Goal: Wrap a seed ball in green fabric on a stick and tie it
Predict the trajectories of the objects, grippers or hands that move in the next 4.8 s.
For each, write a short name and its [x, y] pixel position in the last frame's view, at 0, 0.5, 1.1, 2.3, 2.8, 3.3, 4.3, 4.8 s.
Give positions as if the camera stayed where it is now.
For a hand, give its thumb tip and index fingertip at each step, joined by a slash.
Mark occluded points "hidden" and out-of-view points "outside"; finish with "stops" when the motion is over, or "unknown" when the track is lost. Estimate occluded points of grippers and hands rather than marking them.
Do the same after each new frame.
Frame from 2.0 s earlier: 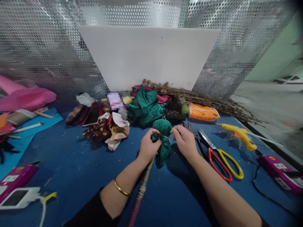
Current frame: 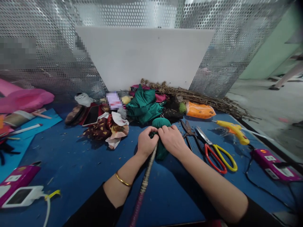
green fabric-wrapped ball on a stick: [161, 124] [163, 125] [163, 126] [163, 131] [165, 132] [164, 131] [164, 129] [165, 128]
left hand: [156, 135]/[159, 131] [160, 140]/[163, 133] [158, 140]/[161, 133] [156, 138]/[164, 124] [154, 137]/[166, 127] [156, 139]/[167, 127] [160, 145]/[162, 146] [163, 143]/[164, 143]
right hand: [162, 134]/[161, 134] [166, 135]/[166, 136] [162, 138]/[164, 142] [159, 145]/[161, 147] [159, 144]/[161, 147] [160, 143]/[161, 146] [162, 140]/[164, 145] [163, 138]/[165, 143]

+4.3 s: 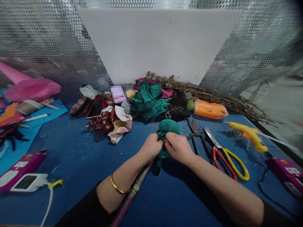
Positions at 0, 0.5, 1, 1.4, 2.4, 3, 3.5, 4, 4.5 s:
green fabric-wrapped ball on a stick: [169, 127] [169, 127] [167, 124] [167, 123] stops
left hand: [162, 144]/[165, 145] [166, 143]/[167, 142] [165, 135]/[162, 133] [162, 130]/[163, 130] [163, 130]/[164, 131] [160, 127]/[159, 132] [158, 127]/[158, 130] [164, 130]/[160, 130] [161, 128]/[159, 134]
right hand: [165, 139]/[167, 145] [166, 137]/[168, 142] [170, 132]/[170, 135] [170, 130]/[170, 137] [171, 133]/[172, 138] [171, 133]/[173, 138] [172, 132]/[175, 137] [166, 134]/[173, 140] [167, 133]/[173, 141]

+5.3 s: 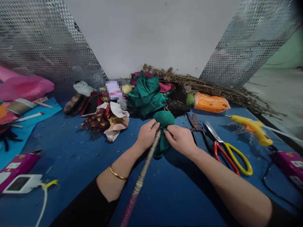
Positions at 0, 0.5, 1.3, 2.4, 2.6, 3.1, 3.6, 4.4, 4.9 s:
left hand: [159, 123]/[156, 130] [159, 122]/[158, 126] [158, 121]/[157, 122] [159, 125]/[155, 137] [160, 126]/[156, 131] [165, 132]/[162, 128] [165, 132]/[162, 134] [168, 132]/[165, 135] [159, 128]/[158, 124]
right hand: [165, 131]/[171, 137] [168, 130]/[178, 136] [167, 129]/[175, 136] [165, 132]/[164, 135] [167, 133]/[165, 135] [168, 133]/[167, 129] [164, 137]/[165, 139] [159, 144]/[160, 146] [168, 134]/[169, 137]

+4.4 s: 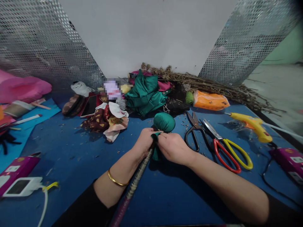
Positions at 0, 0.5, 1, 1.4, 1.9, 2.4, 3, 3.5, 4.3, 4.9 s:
green fabric-wrapped ball on a stick: [164, 123] [160, 116] [160, 117] [163, 120] [163, 122] [161, 120] [162, 118] [164, 118] stops
left hand: [167, 132]/[165, 134] [158, 128]/[158, 124] [155, 124]/[152, 127] [160, 127]/[158, 130] [165, 131]/[160, 132] [161, 128]/[155, 130] [159, 129]/[156, 129] [155, 127]/[157, 129] [156, 122]/[153, 132] [158, 122]/[158, 130]
right hand: [158, 143]/[160, 145] [167, 134]/[169, 136] [159, 138]/[163, 128] [164, 133]/[165, 134] [162, 140]/[162, 139] [163, 138]/[165, 141] [162, 134]/[163, 131] [166, 130]/[165, 131] [164, 133]/[163, 129] [164, 131]/[165, 137]

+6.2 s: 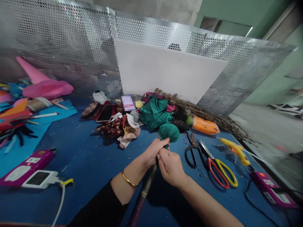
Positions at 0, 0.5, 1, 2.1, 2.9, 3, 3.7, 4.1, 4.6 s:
green fabric-wrapped ball on a stick: [169, 133] [170, 132] [171, 133] [176, 133] [174, 133] [173, 130] [172, 132] [173, 132] [176, 132]
left hand: [172, 138]/[169, 145] [169, 143]/[171, 144] [168, 140]/[172, 145] [175, 143]/[174, 149] [176, 141]/[172, 145] [171, 136]/[172, 141] [171, 138]/[170, 142] [170, 138]/[171, 145] unknown
right hand: [160, 158]/[158, 162] [164, 158]/[162, 163] [167, 158]/[166, 164] [176, 145]/[172, 147] [167, 151]/[163, 156] [165, 160]/[159, 158] [180, 142]/[177, 146] [182, 142]/[178, 144] [175, 148]/[171, 143]

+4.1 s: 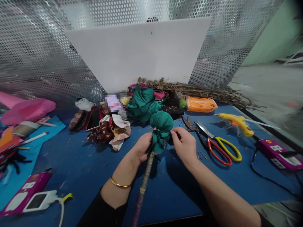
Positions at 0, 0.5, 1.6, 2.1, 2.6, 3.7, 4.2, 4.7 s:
green fabric-wrapped ball on a stick: [161, 123] [163, 123] [164, 126] [165, 125] [164, 125] [164, 129] [163, 128] [163, 123]
right hand: [173, 132]/[170, 135] [165, 140]/[160, 137] [169, 135]/[168, 137] [166, 136]/[166, 138] [164, 137]/[164, 138] [160, 145]/[161, 148] [159, 147]/[160, 151] [170, 134]/[170, 136]

